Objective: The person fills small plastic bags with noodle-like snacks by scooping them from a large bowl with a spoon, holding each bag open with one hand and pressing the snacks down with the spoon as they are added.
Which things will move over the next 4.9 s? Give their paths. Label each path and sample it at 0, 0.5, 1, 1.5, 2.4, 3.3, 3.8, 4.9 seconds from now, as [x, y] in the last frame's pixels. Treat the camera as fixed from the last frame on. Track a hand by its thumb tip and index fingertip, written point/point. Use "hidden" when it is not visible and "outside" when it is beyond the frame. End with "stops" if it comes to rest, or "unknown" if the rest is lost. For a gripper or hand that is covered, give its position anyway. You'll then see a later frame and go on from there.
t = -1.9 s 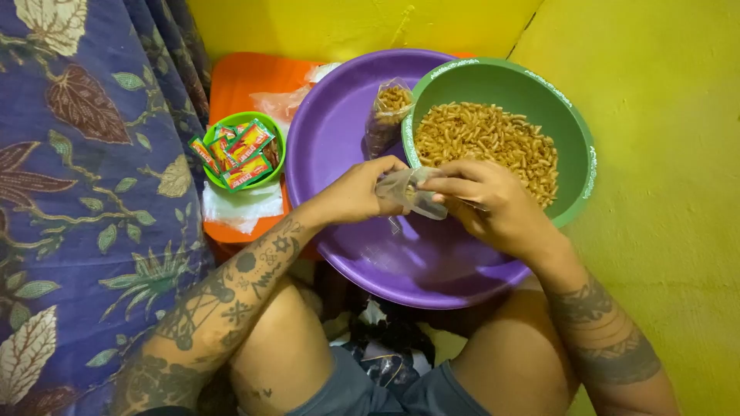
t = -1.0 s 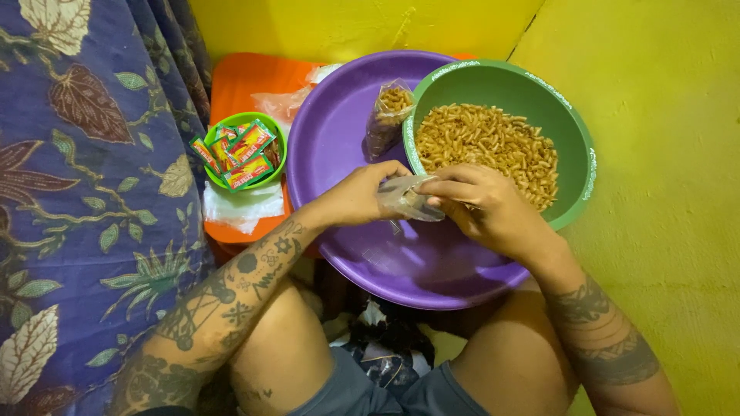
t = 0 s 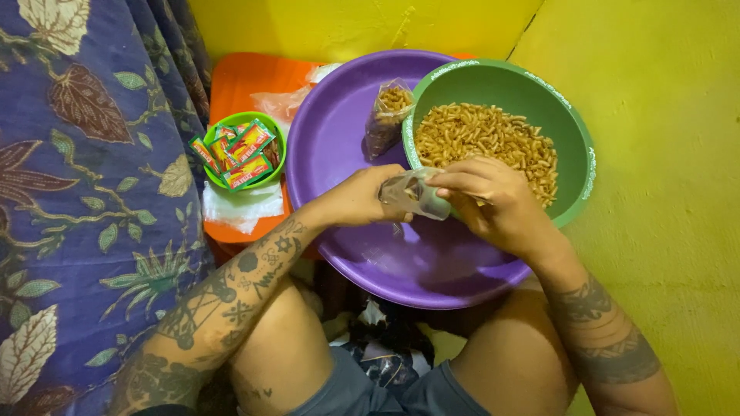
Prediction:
clear plastic bag: [410, 195] [411, 199] [411, 197] [410, 198] [410, 197] [406, 191] [404, 186] [372, 128]
metal spoon: [456, 193] [453, 196] [454, 195] [454, 198] [450, 203] [454, 199] [455, 200] [520, 137]
left hand: [411, 218]/[409, 191] [408, 219]/[410, 191] [410, 219]/[412, 190] [411, 227]/[414, 193] [404, 224]/[410, 196] [409, 216]/[411, 186] [406, 207]/[408, 181] [387, 161]/[375, 135]
right hand: [440, 192]/[427, 183] [437, 196]/[425, 187] [441, 196]/[427, 187] [441, 197]/[434, 196] [435, 200]/[427, 194] [439, 200]/[423, 188] [438, 199]/[424, 188] [524, 130]/[516, 149]

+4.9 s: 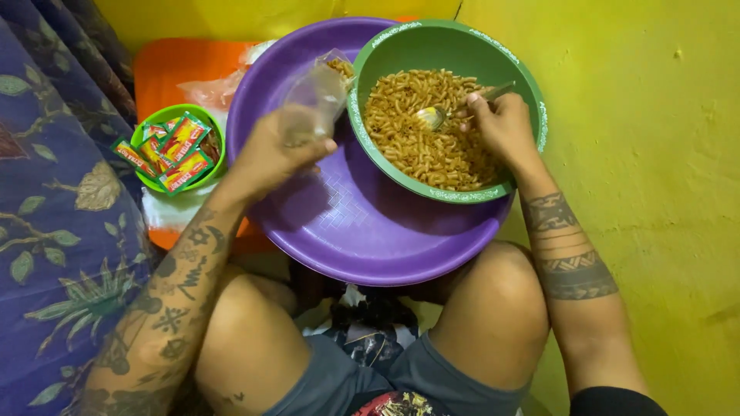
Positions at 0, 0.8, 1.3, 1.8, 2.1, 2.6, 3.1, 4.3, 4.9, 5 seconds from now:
clear plastic bag: [308, 113] [359, 159] [356, 163] [358, 154] [362, 158] [358, 162] [359, 153] [358, 161] [356, 153] [353, 148]
metal spoon: [464, 105] [417, 124] [397, 147] [402, 139] [393, 154] [391, 165] [390, 152] [385, 177] [384, 164] [386, 158]
left hand: [328, 146]/[313, 121] [365, 197]/[361, 168] [366, 196]/[365, 168] [367, 194]/[365, 163] [367, 192]/[361, 167] [366, 189]/[366, 157] [365, 195]/[365, 155] [368, 196]/[364, 166] [365, 188]/[363, 159] [362, 186]/[356, 156]
right hand: [466, 98]/[461, 118] [420, 108]/[408, 127] [385, 147]/[374, 146] [391, 139]/[383, 138] [380, 155]/[373, 156] [376, 166]/[367, 165] [386, 150]/[377, 150] [379, 182]/[366, 175] [377, 174]/[372, 161] [383, 166]/[377, 158]

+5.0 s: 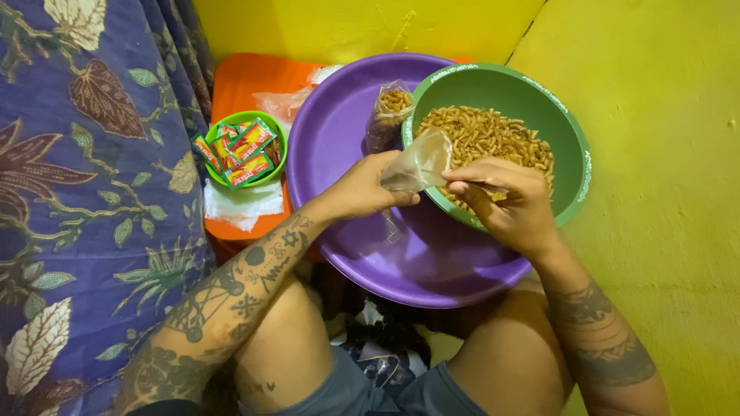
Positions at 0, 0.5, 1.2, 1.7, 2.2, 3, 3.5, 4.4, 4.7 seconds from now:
clear plastic bag: [414, 165] [413, 163] [412, 162] [412, 164] [414, 171] [412, 188] [412, 182] stops
left hand: [418, 202]/[414, 174] [417, 194]/[412, 169] [417, 197]/[414, 170] [412, 198]/[412, 174] [418, 207]/[412, 183] [417, 220]/[417, 199] [417, 213]/[413, 194] [421, 217]/[421, 191] [414, 216]/[412, 191]
right hand: [449, 187]/[445, 178] [457, 181]/[449, 174] [451, 185]/[442, 178] [455, 184]/[445, 176] [449, 188]/[442, 185] [440, 197]/[434, 194] [441, 195]/[433, 191] [440, 195]/[427, 189] [443, 192]/[431, 185]

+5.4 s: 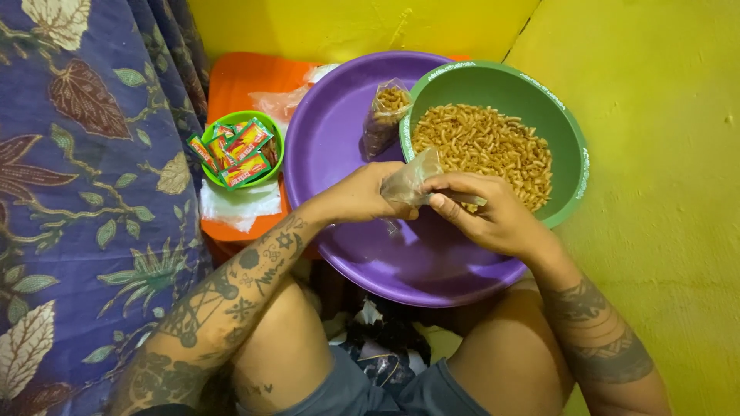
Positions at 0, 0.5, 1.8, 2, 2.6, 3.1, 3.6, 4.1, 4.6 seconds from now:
clear plastic bag: [408, 183] [413, 180] [429, 172] [428, 176] [411, 180] [408, 182] [385, 125] [426, 165] [420, 160]
metal spoon: [441, 193] [447, 189] [474, 179] [480, 176] [467, 179] [466, 179] [534, 124] [508, 142] [538, 134]
left hand: [416, 218]/[411, 195] [421, 214]/[416, 190] [433, 207]/[433, 184] [428, 209]/[430, 184] [408, 211]/[408, 188] [406, 213]/[406, 193] [402, 183]/[409, 138] [424, 211]/[428, 179] [409, 206]/[415, 181]
right hand: [435, 199]/[425, 191] [442, 196]/[429, 188] [464, 179]/[454, 177] [464, 178]/[457, 173] [450, 178]/[442, 173] [457, 178]/[443, 173] [551, 119]/[534, 120] [514, 134]/[498, 141] [557, 116]/[538, 128]

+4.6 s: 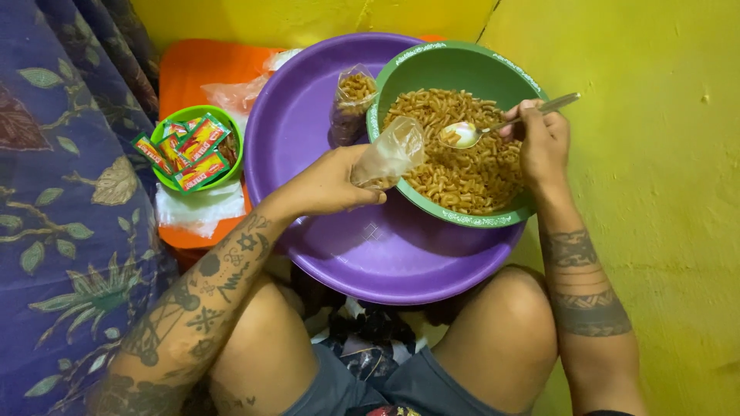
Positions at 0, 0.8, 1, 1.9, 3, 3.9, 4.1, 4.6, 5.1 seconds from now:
clear plastic bag: [388, 155] [383, 178] [388, 175] [381, 180] [381, 180] [377, 172] [381, 172] [380, 168] [387, 170]
metal spoon: [509, 121] [419, 178] [424, 170] [424, 188] [426, 191] [436, 180] [432, 178] [440, 173] [435, 187]
left hand: [379, 203]/[386, 176] [384, 218]/[390, 182] [387, 215]/[391, 179] [385, 210]/[386, 175] [381, 216]/[388, 169] [375, 208]/[378, 172] [377, 207]/[380, 172] [381, 209]/[382, 178] [386, 210]/[383, 177]
right hand: [527, 103]/[509, 116] [411, 180]/[400, 178] [415, 166]/[405, 159] [409, 188]/[401, 184] [406, 191]/[394, 187] [418, 178]/[408, 175] [413, 176]/[406, 173] [422, 172]/[414, 168] [411, 189]/[395, 177]

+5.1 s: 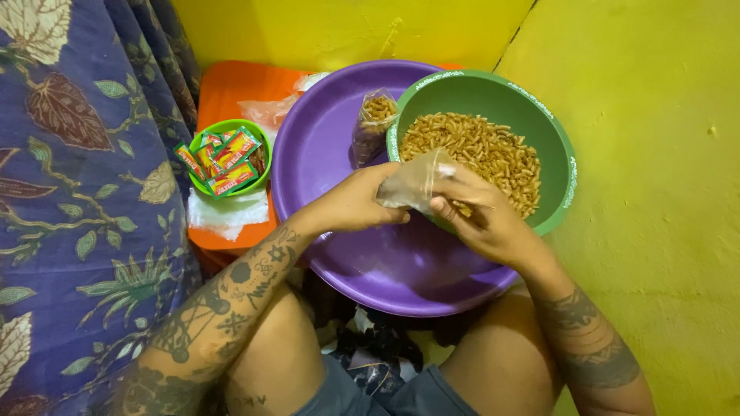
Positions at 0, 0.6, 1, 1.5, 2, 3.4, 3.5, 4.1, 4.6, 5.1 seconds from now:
clear plastic bag: [410, 185] [412, 225] [405, 230] [399, 207] [396, 206] [402, 205] [400, 202] [397, 205] [401, 204] [404, 201]
metal spoon: [457, 202] [473, 207] [454, 213] [453, 208] [451, 211] [456, 215] [457, 212] [445, 215] [449, 201] [460, 206]
left hand: [407, 222]/[405, 191] [376, 273]/[417, 224] [379, 293]/[404, 271] [392, 245]/[400, 219] [394, 240]/[400, 219] [394, 246]/[404, 220] [388, 244]/[399, 217] [384, 241]/[393, 215] [397, 243]/[401, 220] [392, 246]/[399, 222]
right hand: [433, 203]/[418, 191] [446, 217]/[433, 221] [437, 218]/[420, 224] [434, 211]/[420, 202] [428, 213]/[417, 204] [433, 212]/[421, 214] [436, 210]/[423, 209] [425, 217]/[419, 212] [433, 206]/[425, 197] [438, 212]/[430, 208]

